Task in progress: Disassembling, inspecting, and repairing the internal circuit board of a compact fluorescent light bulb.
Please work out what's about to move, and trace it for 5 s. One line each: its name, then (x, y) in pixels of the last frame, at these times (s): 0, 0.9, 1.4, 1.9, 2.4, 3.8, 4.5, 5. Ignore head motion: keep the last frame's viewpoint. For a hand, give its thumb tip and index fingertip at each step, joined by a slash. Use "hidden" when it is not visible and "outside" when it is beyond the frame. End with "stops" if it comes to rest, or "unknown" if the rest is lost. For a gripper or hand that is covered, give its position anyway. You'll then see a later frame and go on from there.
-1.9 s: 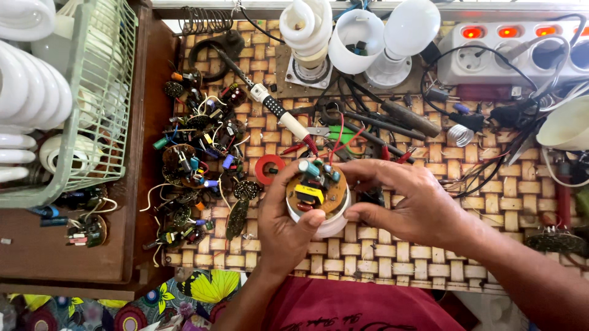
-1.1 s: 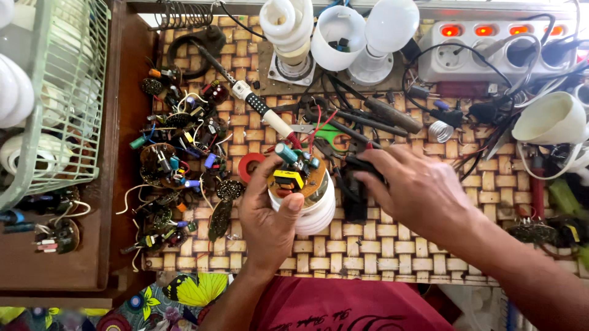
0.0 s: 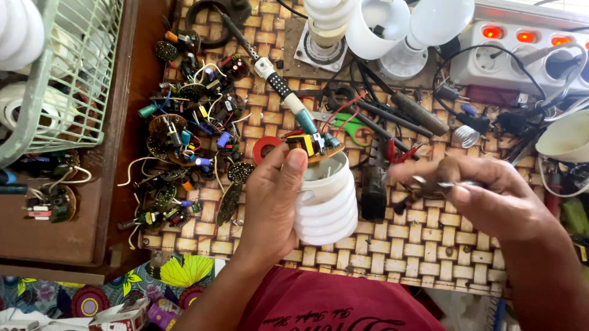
white spiral CFL bulb with exposed circuit board: (322, 188) (314, 180) (316, 181) (318, 179) (322, 180) (325, 176) stops
black-handled needle-nose pliers: (436, 187) (391, 169) (391, 165) (393, 163) (389, 163) (390, 157) (393, 158) (395, 162)
left hand: (301, 154)/(302, 166) (322, 159)/(308, 134) (333, 161)/(313, 136) (331, 156)/(314, 134) (321, 145)/(322, 141) (318, 135)/(324, 131) (320, 134)/(321, 142) (336, 140)/(330, 126)
right hand: (456, 192)/(447, 207) (386, 187)/(406, 181) (381, 179)/(406, 171) (384, 171)/(425, 180) (383, 169)/(410, 177) (380, 159)/(400, 170) (388, 159)/(404, 174) (383, 175)/(402, 167)

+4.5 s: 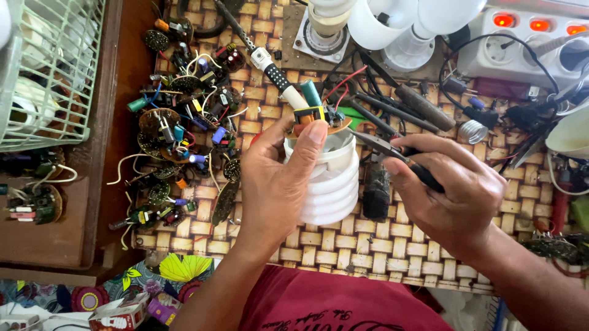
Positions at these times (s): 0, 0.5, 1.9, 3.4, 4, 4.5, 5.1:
left hand: (319, 129)/(321, 138) (336, 135)/(329, 120) (338, 143)/(331, 122) (309, 132)/(312, 138) (309, 136)/(305, 131) (307, 131)/(306, 128) (302, 124)/(300, 125)
right hand: (391, 155)/(408, 171) (385, 172)/(405, 163) (368, 162)/(357, 145) (373, 160)/(372, 158) (350, 162)/(349, 145) (337, 139)/(327, 145) (337, 141)/(325, 138)

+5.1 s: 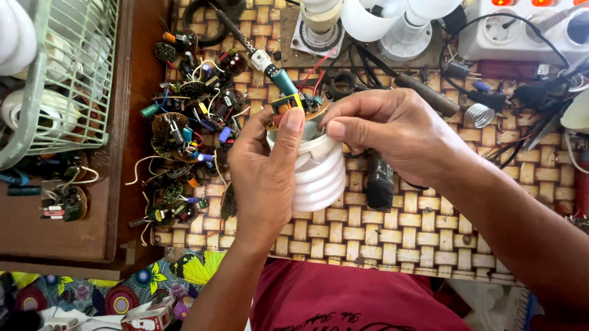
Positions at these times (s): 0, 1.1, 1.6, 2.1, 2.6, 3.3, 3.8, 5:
left hand: (296, 115)/(296, 117) (302, 109)/(304, 118) (308, 110)/(307, 116) (313, 113)/(309, 112) (312, 115)/(308, 113) (304, 114)/(304, 114) (315, 118)/(309, 114) (301, 118)/(300, 120)
right hand: (331, 129)/(321, 128) (334, 119)/(328, 124) (331, 122)/(341, 130) (329, 123)/(349, 132) (329, 122)/(346, 132) (330, 118)/(330, 125) (334, 123)/(339, 129) (331, 126)/(329, 129)

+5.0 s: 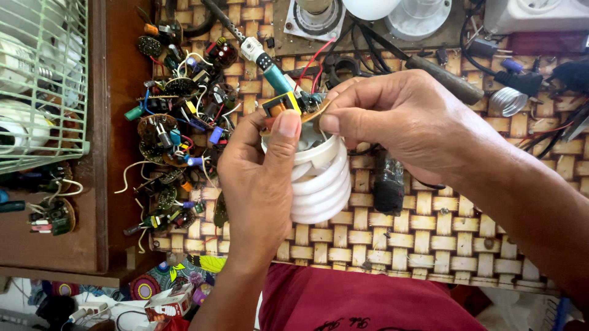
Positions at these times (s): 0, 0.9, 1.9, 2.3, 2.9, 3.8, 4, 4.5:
white spiral CFL bulb with exposed circuit board: (311, 160) (317, 165) (303, 154) (300, 148) (280, 155) (273, 172) stops
left hand: (289, 119)/(290, 118) (270, 103)/(295, 120) (287, 118)/(281, 112) (306, 134)/(272, 107) (310, 187)/(249, 132) (300, 215)/(243, 146) (294, 213)/(242, 139) (300, 201)/(242, 143)
right hand: (326, 125)/(323, 128) (325, 110)/(319, 127) (324, 118)/(320, 118) (324, 129)/(317, 129) (323, 150)/(314, 146) (316, 162)/(313, 162) (314, 164)/(314, 164) (315, 168)/(311, 164)

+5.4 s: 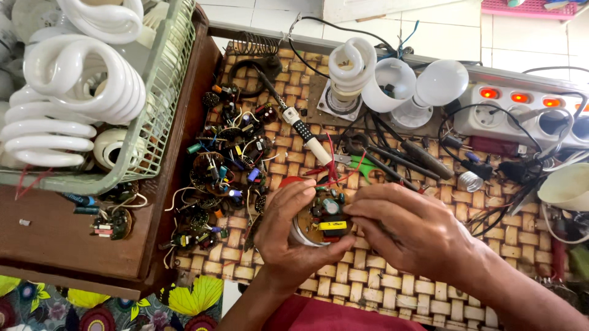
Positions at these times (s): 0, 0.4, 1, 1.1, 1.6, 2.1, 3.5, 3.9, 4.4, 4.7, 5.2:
white spiral CFL bulb with exposed circuit board: (322, 217) (326, 223) (333, 222) (332, 222) (330, 222) (330, 221) (326, 227) stops
black-handled needle-nose pliers: hidden hidden hidden hidden hidden hidden hidden hidden hidden (408, 223) (404, 210)
left hand: (355, 236)/(311, 193) (359, 244)/(317, 200) (365, 262)/(326, 195) (365, 261)/(321, 188) (363, 256)/(331, 190) (360, 256)/(329, 189) (357, 249)/(324, 194) (356, 245)/(323, 194) (357, 249)/(326, 197) (354, 240)/(329, 198) (358, 239)/(326, 195)
right hand: (359, 221)/(347, 210) (361, 235)/(358, 201) (363, 244)/(358, 209) (362, 243)/(357, 209) (358, 247)/(356, 213) (356, 248)/(353, 213) (356, 241)/(349, 209) (354, 238)/(350, 208) (355, 239)/(349, 202) (397, 205)/(393, 189) (420, 217)/(411, 197)

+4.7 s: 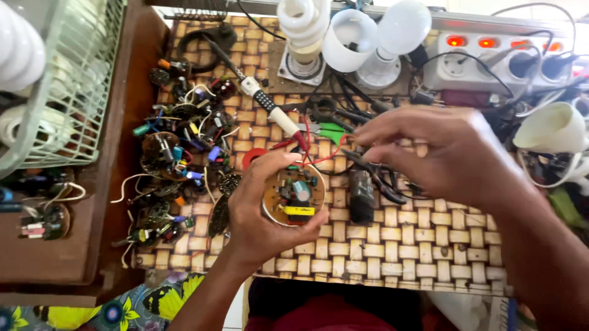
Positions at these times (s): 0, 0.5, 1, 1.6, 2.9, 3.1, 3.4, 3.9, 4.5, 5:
black-handled needle-nose pliers: (379, 177) (379, 172) (424, 149) (396, 177) (367, 199) (368, 200) (367, 201) (369, 203) (372, 205) (374, 212)
left hand: (326, 207)/(291, 160) (329, 204)/(287, 158) (328, 202)/(285, 156) (328, 202)/(287, 157) (336, 208)/(292, 163) (337, 212)/(294, 164) (338, 212)/(295, 164) (334, 206)/(294, 163) (337, 213)/(295, 165) (339, 216)/(298, 167)
right hand: (365, 159)/(359, 142) (396, 177)/(385, 158) (437, 158)/(412, 147) (416, 191)/(378, 186) (375, 215)/(399, 203) (375, 218)/(396, 201) (373, 218)/(399, 207) (376, 220)/(409, 212) (379, 215)/(410, 222) (379, 227)/(414, 233)

